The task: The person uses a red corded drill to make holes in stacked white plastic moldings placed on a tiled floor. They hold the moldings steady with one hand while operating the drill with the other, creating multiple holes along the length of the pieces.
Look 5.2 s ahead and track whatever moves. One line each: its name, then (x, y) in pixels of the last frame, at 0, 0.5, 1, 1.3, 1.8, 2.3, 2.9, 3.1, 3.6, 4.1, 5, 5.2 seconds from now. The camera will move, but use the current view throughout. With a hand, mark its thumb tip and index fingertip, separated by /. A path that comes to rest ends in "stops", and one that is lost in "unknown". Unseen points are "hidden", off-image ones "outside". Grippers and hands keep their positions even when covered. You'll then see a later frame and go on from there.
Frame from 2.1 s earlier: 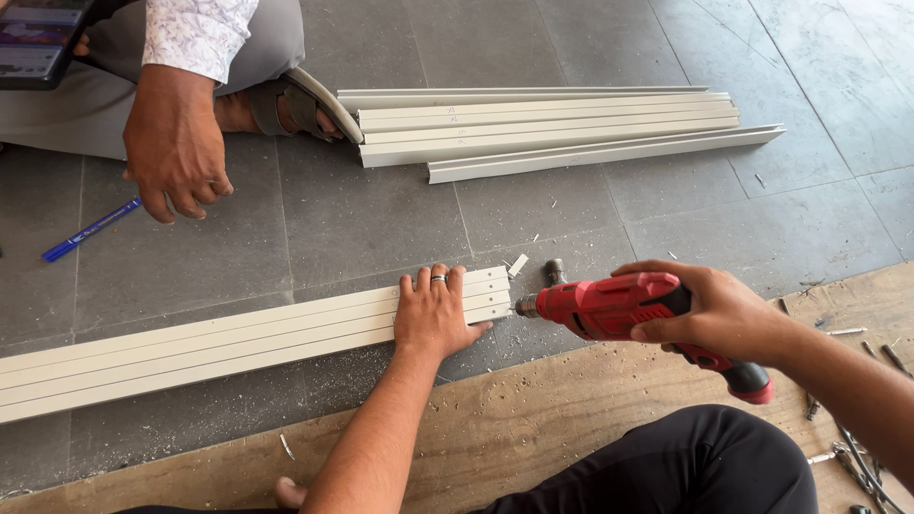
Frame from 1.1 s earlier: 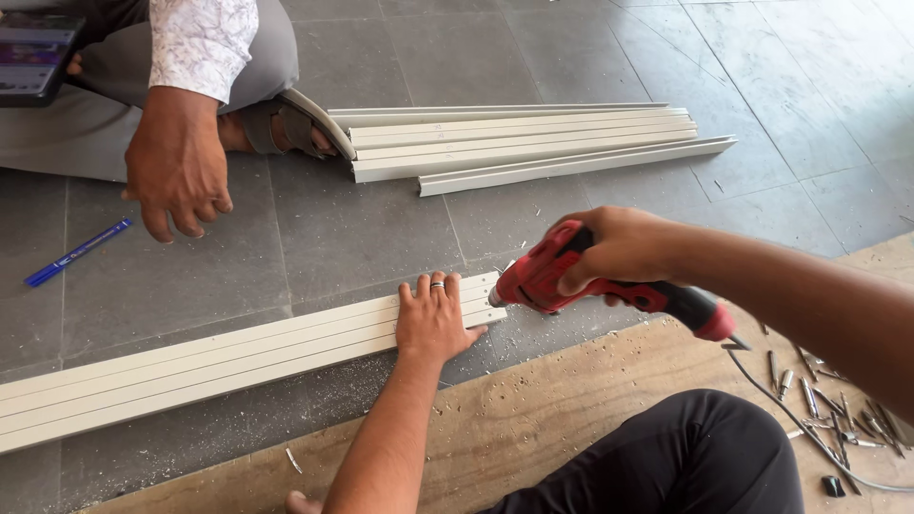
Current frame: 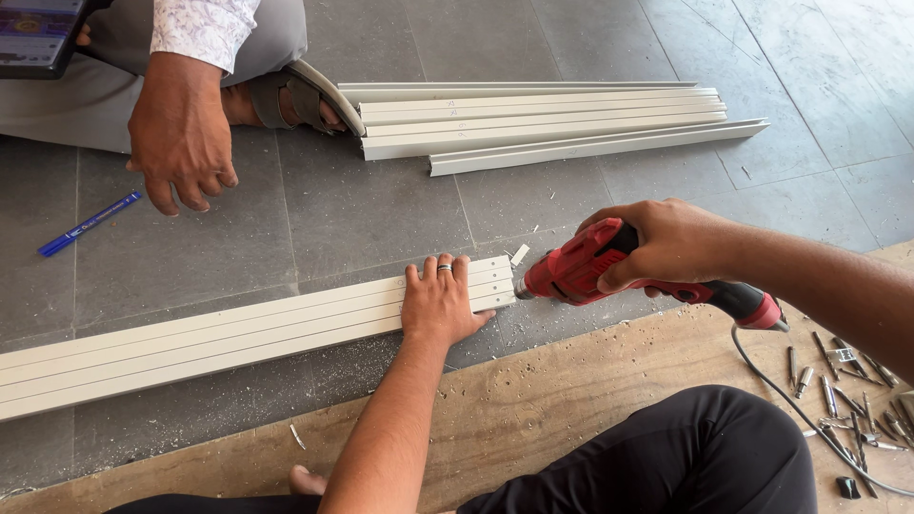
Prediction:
red corded drill: (611, 267) (610, 266) (609, 265) (597, 276) (597, 273) (596, 277) (596, 277) (594, 277) (590, 275) (572, 276) (562, 271) (561, 275)
right hand: (604, 291)/(588, 241) (601, 287)/(587, 240) (590, 287)/(585, 241) (568, 291)/(572, 258) (569, 295)/(566, 254) (572, 296)/(570, 259) (573, 296)/(569, 255) (571, 297)/(566, 258) (573, 301)/(563, 252) (572, 310)/(556, 253) (590, 309)/(550, 253) (591, 315)/(550, 255)

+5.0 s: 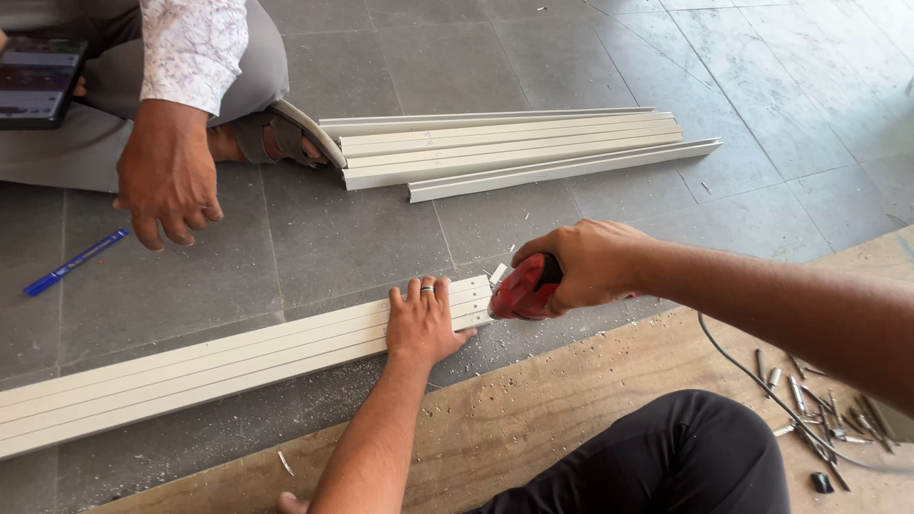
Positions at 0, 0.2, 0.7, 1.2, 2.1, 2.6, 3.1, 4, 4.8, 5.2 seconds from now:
red corded drill: (534, 284) (534, 288) (568, 234) (574, 260) (575, 258) (570, 262) (547, 269) (544, 267) (527, 273) (558, 235)
right hand: (561, 318)/(523, 267) (563, 324)/(523, 270) (570, 265)/(540, 217) (571, 287)/(550, 238) (571, 284)/(550, 237) (563, 286)/(546, 243) (541, 296)/(524, 253) (548, 293)/(524, 252) (544, 306)/(515, 261) (552, 264)/(532, 220)

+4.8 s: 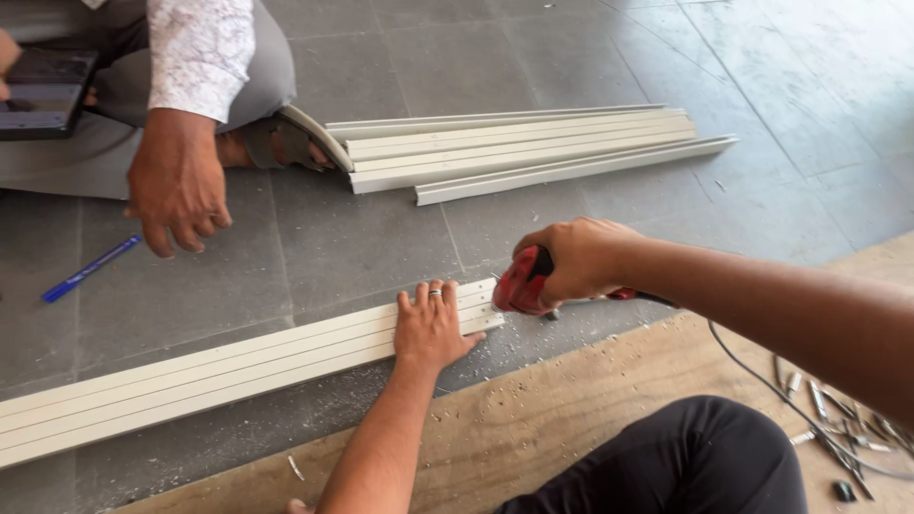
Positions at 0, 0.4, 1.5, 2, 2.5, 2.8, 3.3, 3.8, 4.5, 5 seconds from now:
red corded drill: (538, 278) (569, 240) (579, 254) (579, 251) (567, 262) (562, 260) (563, 261) (561, 260) (558, 263) (534, 259)
right hand: (555, 313)/(525, 266) (564, 270)/(543, 224) (572, 273)/(563, 233) (570, 269)/(561, 234) (549, 274)/(551, 245) (540, 274)/(541, 247) (546, 276)/(547, 247) (543, 279)/(542, 246) (543, 280)/(538, 246) (539, 289)/(516, 245)

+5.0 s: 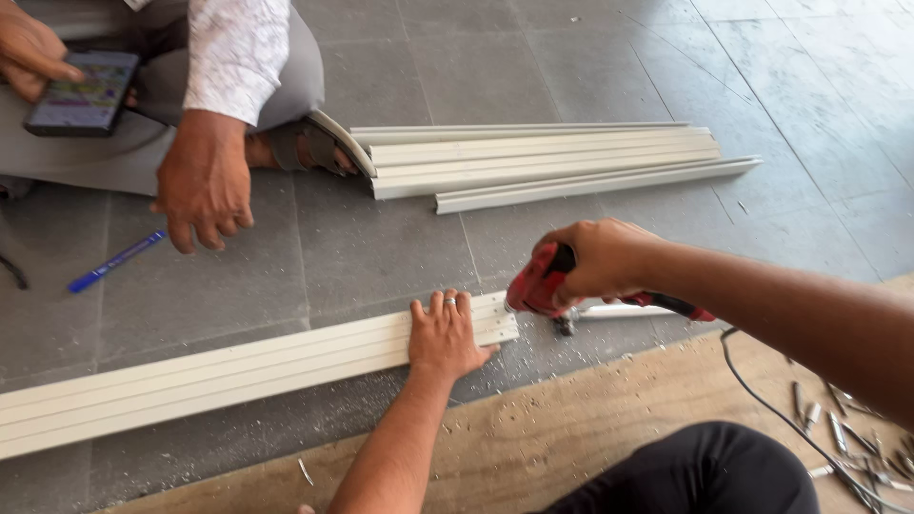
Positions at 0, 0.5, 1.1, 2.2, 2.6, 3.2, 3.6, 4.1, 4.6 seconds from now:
red corded drill: (557, 280) (595, 259) (598, 269) (578, 265) (578, 266) (566, 269) (544, 267) (642, 231) (675, 394)
left hand: (493, 357)/(457, 299) (495, 356)/(453, 301) (498, 356)/(454, 299) (494, 356)/(454, 301) (494, 355)/(454, 301) (492, 356)/(452, 300) (491, 354)/(452, 301) (490, 355)/(449, 299) (456, 366)/(428, 302)
right hand: (561, 311)/(539, 265) (581, 277)/(579, 236) (590, 286)/(590, 246) (565, 283)/(560, 253) (567, 286)/(560, 253) (567, 290)/(547, 251) (557, 297)/(532, 249) (658, 255)/(632, 209) (710, 388)/(677, 378)

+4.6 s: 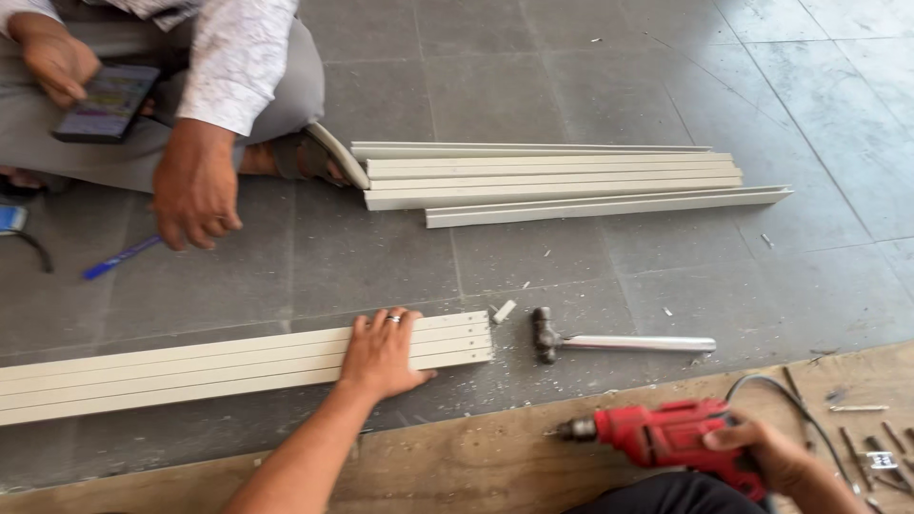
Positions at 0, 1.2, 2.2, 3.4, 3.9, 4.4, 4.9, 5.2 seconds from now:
bundle of long white moldings: (247, 367) (247, 367) (247, 367) (238, 377) (258, 359) (312, 357) (309, 355) (339, 359)
small white plastic offcut: (504, 311) (508, 315) (546, 284) stops
hammer with silver handle: (614, 343) (614, 343) (649, 336) (694, 354) stops
left hand: (430, 380)/(409, 313) (439, 369)/(413, 320) (432, 370)/(409, 319) (441, 387)/(424, 322) (338, 399)/(350, 312) (217, 401)/(231, 335) (230, 405)/(234, 337) (290, 413)/(285, 325)
right hand: (705, 432)/(677, 416) (516, 324)/(494, 303) (562, 327)/(540, 305) (486, 381)/(459, 309) (579, 369)/(559, 306) (576, 363)/(570, 299) (427, 368)/(404, 311) (509, 369)/(499, 308)

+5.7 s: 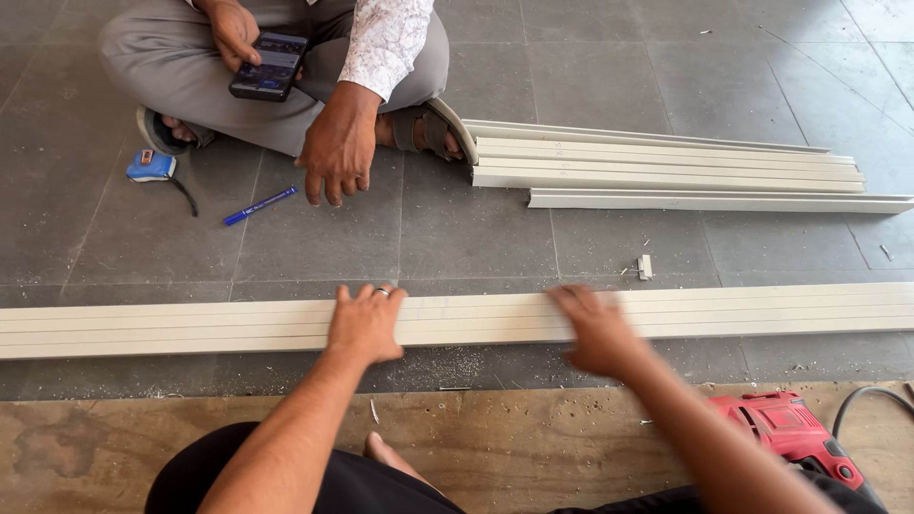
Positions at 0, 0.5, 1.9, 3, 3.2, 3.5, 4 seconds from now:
red corded drill: (774, 431) (774, 431) (774, 431) (731, 361) (680, 349) (657, 344) (655, 348)
bundle of long white moldings: (457, 318) (455, 333) (500, 320) (500, 309) stops
left hand: (395, 354)/(397, 291) (415, 378)/(410, 293) (461, 350)/(460, 318) (484, 346)/(476, 322) (470, 333)/(473, 323) (482, 358)/(479, 338) (516, 359)/(506, 341)
right hand: (567, 359)/(555, 293) (563, 356)/(557, 297) (666, 335)/(681, 303) (765, 395)/(765, 350) (701, 388)/(696, 329) (661, 379)/(659, 307) (657, 382)/(654, 306)

